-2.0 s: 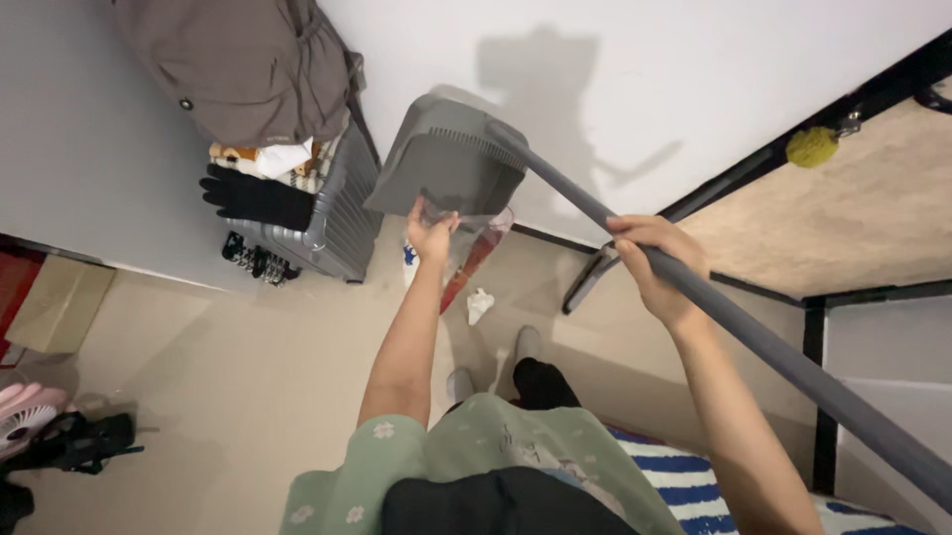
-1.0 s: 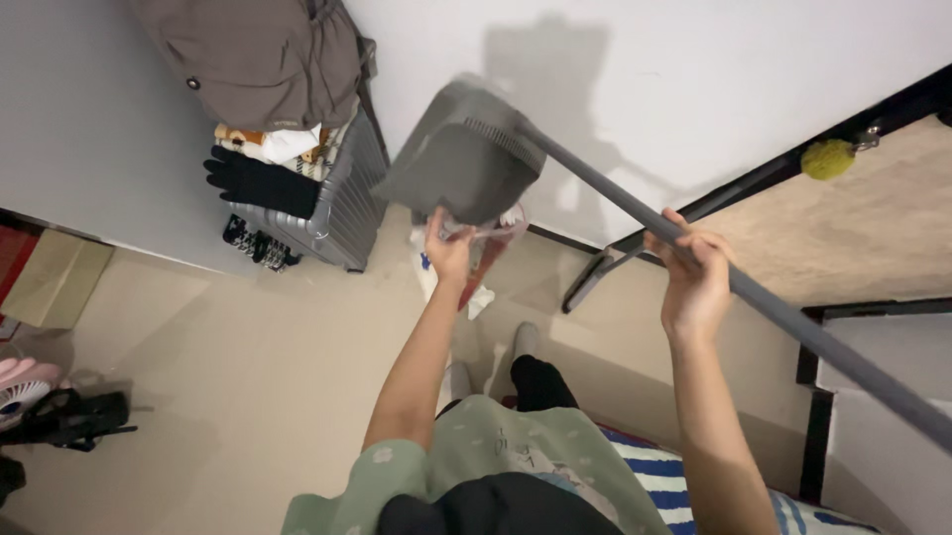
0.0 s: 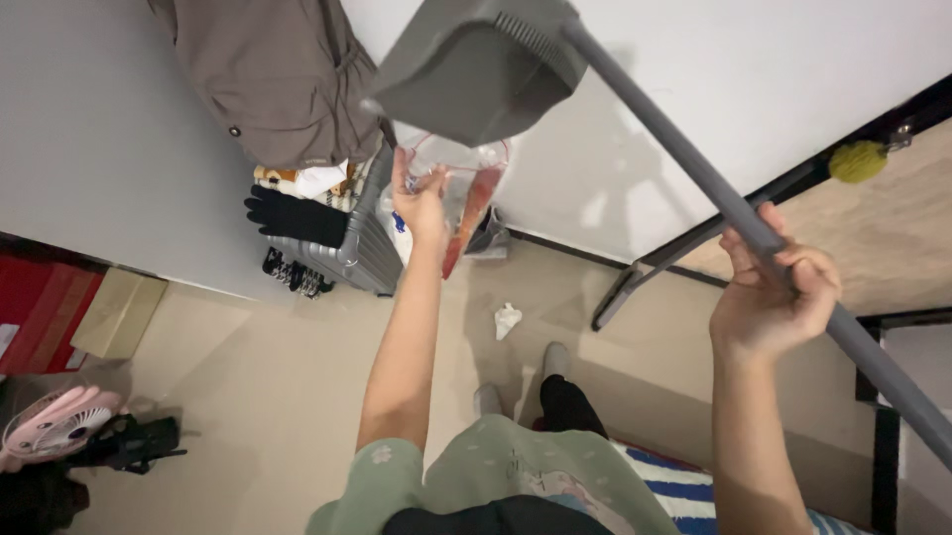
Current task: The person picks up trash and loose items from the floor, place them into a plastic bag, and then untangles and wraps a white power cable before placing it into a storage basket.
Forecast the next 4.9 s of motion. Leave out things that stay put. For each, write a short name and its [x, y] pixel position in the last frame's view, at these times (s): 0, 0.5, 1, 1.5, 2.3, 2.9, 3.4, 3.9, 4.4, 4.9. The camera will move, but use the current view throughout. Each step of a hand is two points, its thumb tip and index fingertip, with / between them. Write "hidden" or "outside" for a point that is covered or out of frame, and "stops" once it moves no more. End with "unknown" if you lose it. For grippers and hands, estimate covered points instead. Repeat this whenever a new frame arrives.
gray long-handled dustpan: [476, 67] [471, 78] [479, 65] [470, 69] [544, 218] [571, 277] [556, 280] [546, 287] stops
clear POLO zip bag of trash: [454, 201] [457, 194] [457, 188] [463, 194] [459, 298] [457, 375] [480, 373] [462, 356] [433, 355] [475, 316]
crumpled white tissue: [507, 320] [507, 320] [507, 320] [507, 320] [507, 320] [507, 320] [507, 320] [507, 320] [507, 320] [553, 266]
left hand: [441, 170]/[402, 148] [440, 164]/[403, 139] [434, 158]/[398, 135] [433, 159]/[398, 136] [435, 302]/[421, 274] [444, 383]/[436, 366] [469, 386]/[455, 380] [462, 369]/[443, 366] [439, 365]/[420, 365] [477, 330]/[451, 314]
right hand: [806, 262]/[782, 258] [804, 274]/[777, 272] [838, 280]/[800, 280] [817, 268]/[791, 265] [801, 271]/[785, 271] [664, 258]/[659, 262] [614, 248]/[613, 250] [553, 330]/[550, 329] [535, 345]/[529, 329] [552, 314]/[545, 295]

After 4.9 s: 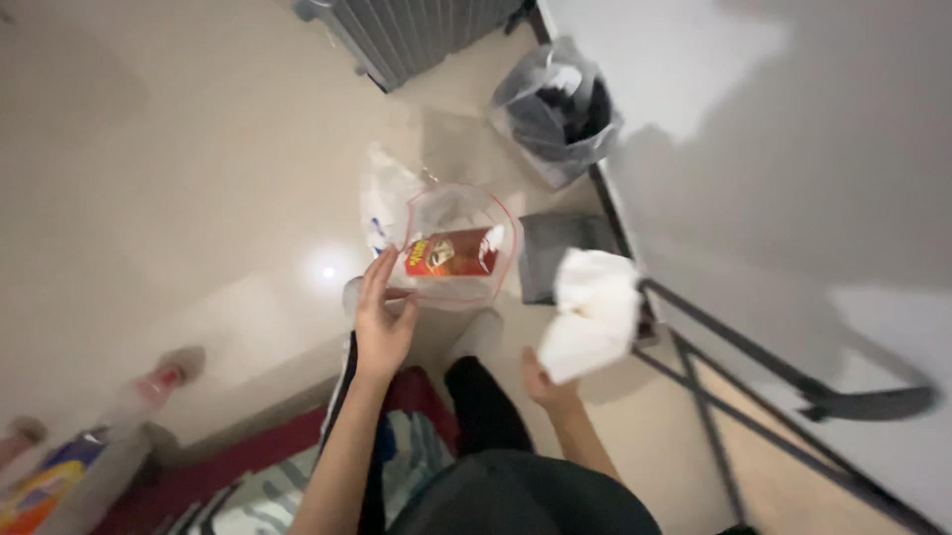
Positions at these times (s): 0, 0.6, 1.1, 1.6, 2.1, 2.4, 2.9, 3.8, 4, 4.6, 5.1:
clear POLO zip bag of trash: [442, 242] [502, 238] [476, 281] [504, 251] [490, 136] stops
tall drink cup with red lid and straw: [18, 443] [18, 443] [18, 443] [18, 443] [18, 443] [18, 443] [18, 443] [18, 443] [18, 443] [18, 443] outside
left hand: [410, 301]/[393, 249] [455, 303]/[435, 264] [410, 291]/[387, 287] [437, 202]/[441, 197] [473, 227]/[460, 246] [311, 363]/[309, 346] [91, 501]/[100, 487] outside outside outside/[16, 477] outside
right hand: [527, 348]/[542, 324] [544, 321]/[568, 286] [531, 332]/[517, 312] [582, 279]/[580, 281] [569, 230]/[578, 213] [532, 220]/[541, 250] outside outside outside outside outside

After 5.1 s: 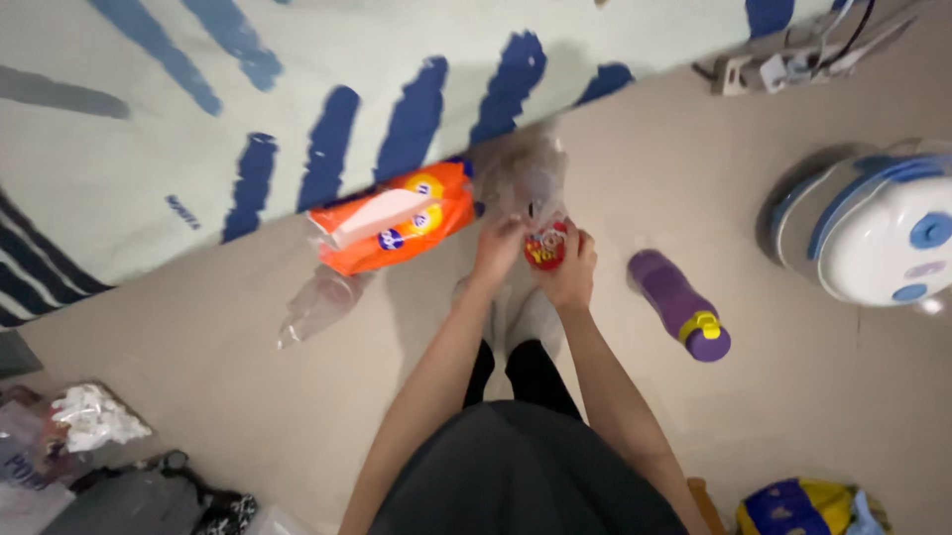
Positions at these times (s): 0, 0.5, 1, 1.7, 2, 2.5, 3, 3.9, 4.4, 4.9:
tall drink cup with red lid and straw: [546, 245] [558, 223] [615, 200] outside outside outside outside outside outside outside
clear wrapped cup with black straw: [525, 186] [509, 203] [558, 172] outside outside outside outside outside outside [17, 368]
left hand: [523, 227]/[531, 226] [523, 221]/[523, 219] [570, 196]/[574, 190] outside outside outside outside outside outside outside/[6, 368]
right hand: [531, 268]/[567, 222] [530, 247]/[587, 202] [579, 226]/[652, 180] outside unknown

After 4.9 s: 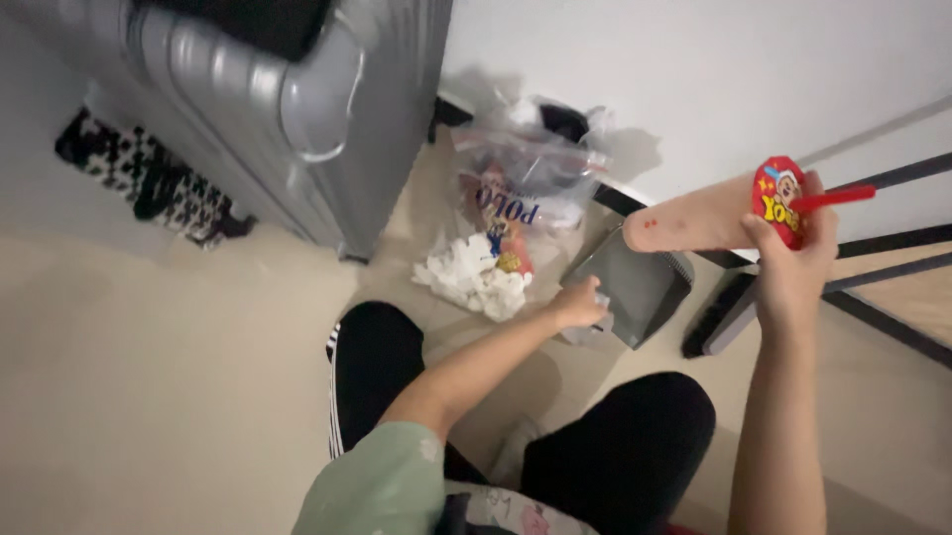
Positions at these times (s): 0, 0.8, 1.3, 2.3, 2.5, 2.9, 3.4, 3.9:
clear POLO zip bag of trash: [503, 223] [506, 238] [494, 259] [522, 225] [524, 221] [529, 222] [529, 226] [522, 237]
tall drink cup with red lid and straw: [717, 214] [723, 224] [556, 212] [558, 232] stops
clear wrapped cup with black straw: [586, 318] [581, 319] [581, 319] [581, 319] [580, 316] [580, 318] [756, 255] [610, 151]
left hand: [605, 308]/[594, 280] [475, 143]/[469, 140] [478, 222]/[491, 186] [464, 180]/[479, 156] [475, 182]/[485, 163] [501, 187]/[490, 167] [491, 208]/[486, 161] [489, 209]/[483, 157]
right hand: [751, 218]/[809, 178] [761, 266]/[838, 205] [562, 224]/[624, 173] [598, 341]/[623, 275] [560, 336]/[602, 304] [586, 321]/[586, 318] [845, 234]/[842, 230] [669, 114]/[674, 122]

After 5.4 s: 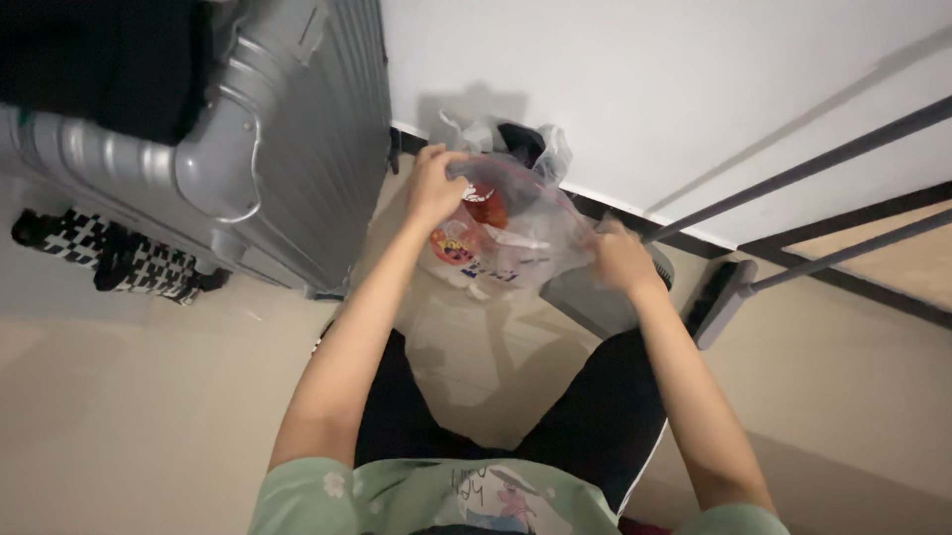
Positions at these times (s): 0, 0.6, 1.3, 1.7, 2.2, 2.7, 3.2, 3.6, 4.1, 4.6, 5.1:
clear POLO zip bag of trash: [498, 230] [506, 210] [513, 215] [514, 217] [516, 214] [516, 216] [516, 214] [519, 209] [513, 200] [519, 196] [522, 204]
left hand: [458, 179]/[459, 156] [458, 163]/[458, 150] [466, 167]/[466, 155] [468, 176]/[472, 170] [455, 170]/[461, 166] [465, 165]/[468, 160] [443, 140]/[398, 128] [474, 143]/[471, 139] [366, 261]/[366, 257] [409, 317]/[411, 303] [400, 326]/[402, 317]
right hand: [596, 262]/[579, 242] [612, 200]/[599, 192] [620, 225]/[608, 187] [616, 215]/[612, 211] [623, 214]/[608, 177] [631, 219]/[620, 167] [624, 225]/[671, 169] [595, 233]/[639, 174] [580, 225]/[583, 165] [533, 218]/[534, 214] [523, 244]/[526, 214]

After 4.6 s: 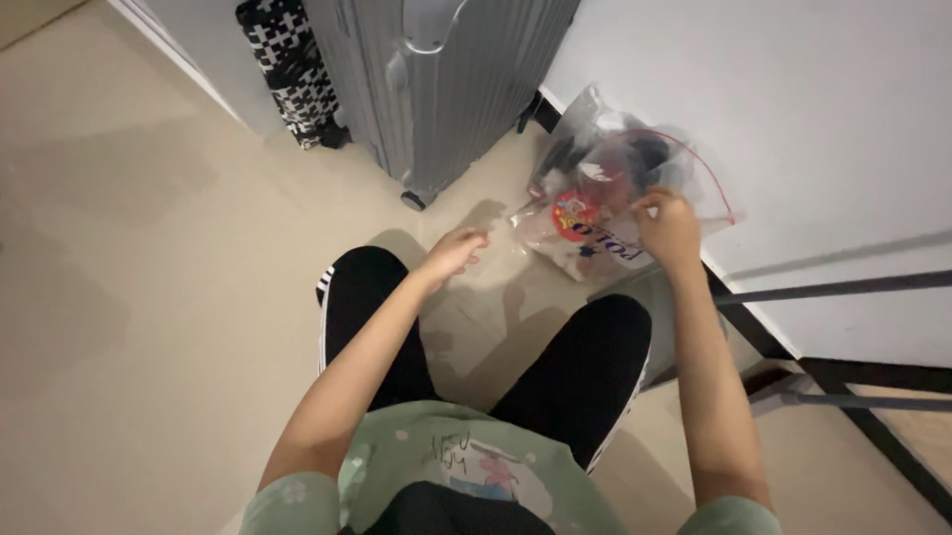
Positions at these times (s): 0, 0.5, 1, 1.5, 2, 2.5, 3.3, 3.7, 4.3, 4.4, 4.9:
clear POLO zip bag of trash: [617, 211] [618, 218] [603, 169] stops
left hand: [482, 240]/[486, 235] [463, 255]/[467, 252] [396, 142]/[409, 164] [146, 235]/[176, 245] outside outside outside outside outside outside unknown
right hand: [635, 209]/[637, 208] [617, 221]/[632, 200] [698, 105]/[682, 147] [602, 11]/[597, 21] outside outside outside outside outside outside unknown

